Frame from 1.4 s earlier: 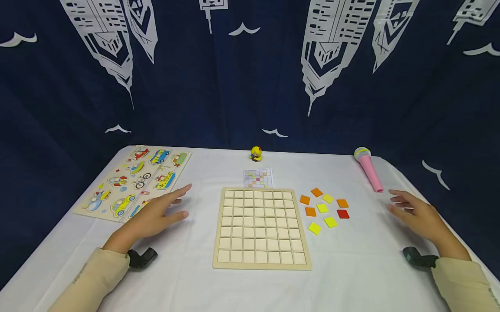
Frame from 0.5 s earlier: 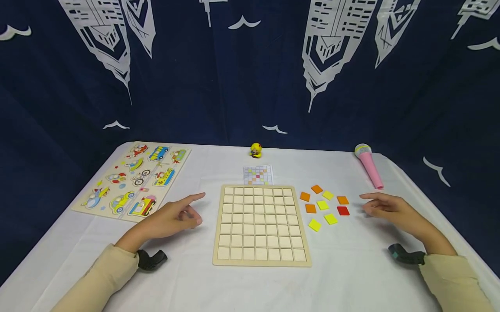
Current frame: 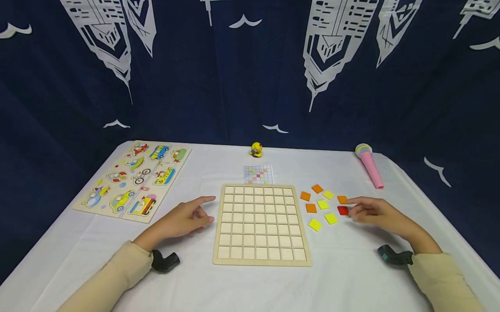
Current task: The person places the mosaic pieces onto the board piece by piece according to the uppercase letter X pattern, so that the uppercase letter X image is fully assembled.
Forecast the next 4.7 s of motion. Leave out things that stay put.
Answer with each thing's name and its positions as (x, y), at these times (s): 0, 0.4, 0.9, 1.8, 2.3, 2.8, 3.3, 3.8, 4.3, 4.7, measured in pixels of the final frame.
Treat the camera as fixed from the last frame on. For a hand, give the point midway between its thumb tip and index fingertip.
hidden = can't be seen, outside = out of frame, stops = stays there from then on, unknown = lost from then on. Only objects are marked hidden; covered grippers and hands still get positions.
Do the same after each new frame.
yellow square tile: (331, 218) (331, 218) (331, 218) (327, 216) (319, 213) (304, 207) (291, 201) (278, 193) (266, 189) (256, 191)
right hand: (353, 211) (344, 215) (339, 220) (335, 218) (326, 215) (312, 210) (299, 203) (287, 196) (274, 192) (264, 193)

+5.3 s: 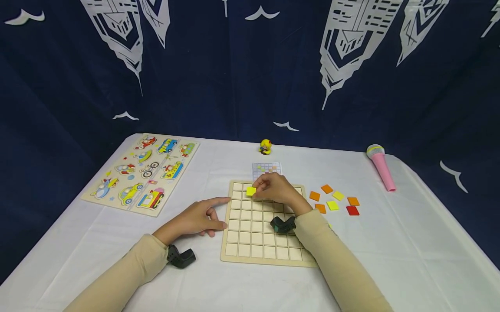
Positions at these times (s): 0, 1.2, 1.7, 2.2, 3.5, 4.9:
right hand: (259, 193) (260, 193) (280, 193) (303, 196) (327, 210) (325, 209)

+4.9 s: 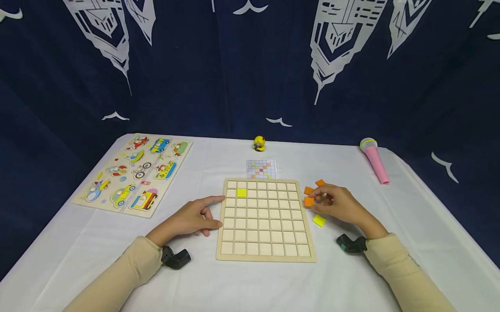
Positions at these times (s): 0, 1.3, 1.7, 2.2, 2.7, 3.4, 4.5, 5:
orange square tile: (309, 202) (285, 193) stops
right hand: (319, 204) (291, 195) (289, 196) (292, 196) (306, 196) (320, 207) (326, 221) (322, 215)

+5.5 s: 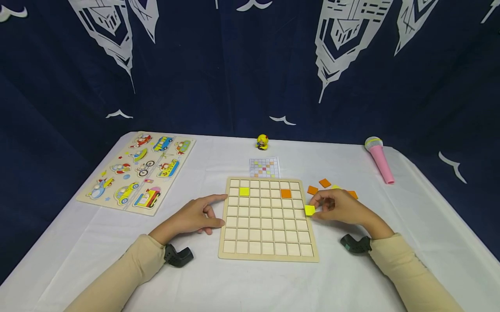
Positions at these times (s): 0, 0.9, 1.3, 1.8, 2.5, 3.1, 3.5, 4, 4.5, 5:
yellow square tile: (309, 210) (290, 202) (280, 200) (268, 200) (257, 200) stops
right hand: (318, 213) (298, 205) (289, 203) (276, 203) (264, 203) (262, 204) (269, 199) (292, 192) (315, 183) (320, 187)

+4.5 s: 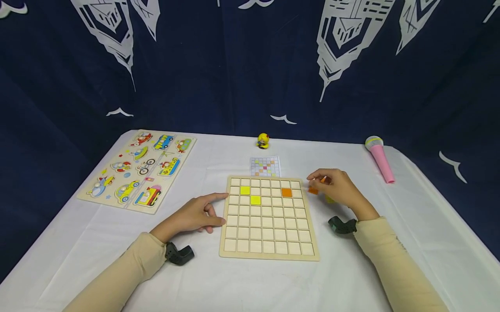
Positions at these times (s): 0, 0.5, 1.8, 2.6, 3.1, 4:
orange square tile: (313, 190) (313, 190) (314, 190) (306, 189) (296, 193) (279, 201)
right hand: (315, 182) (320, 186) (324, 193) (315, 192) (307, 197) (290, 203)

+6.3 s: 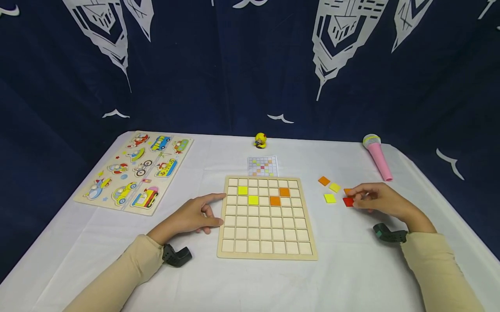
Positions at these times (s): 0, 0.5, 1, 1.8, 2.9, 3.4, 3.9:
red square tile: (348, 202) (349, 202) (345, 203) (326, 205) (293, 207) (281, 207) (270, 210)
right hand: (355, 200) (359, 203) (355, 205) (337, 207) (305, 211) (293, 210) (281, 211)

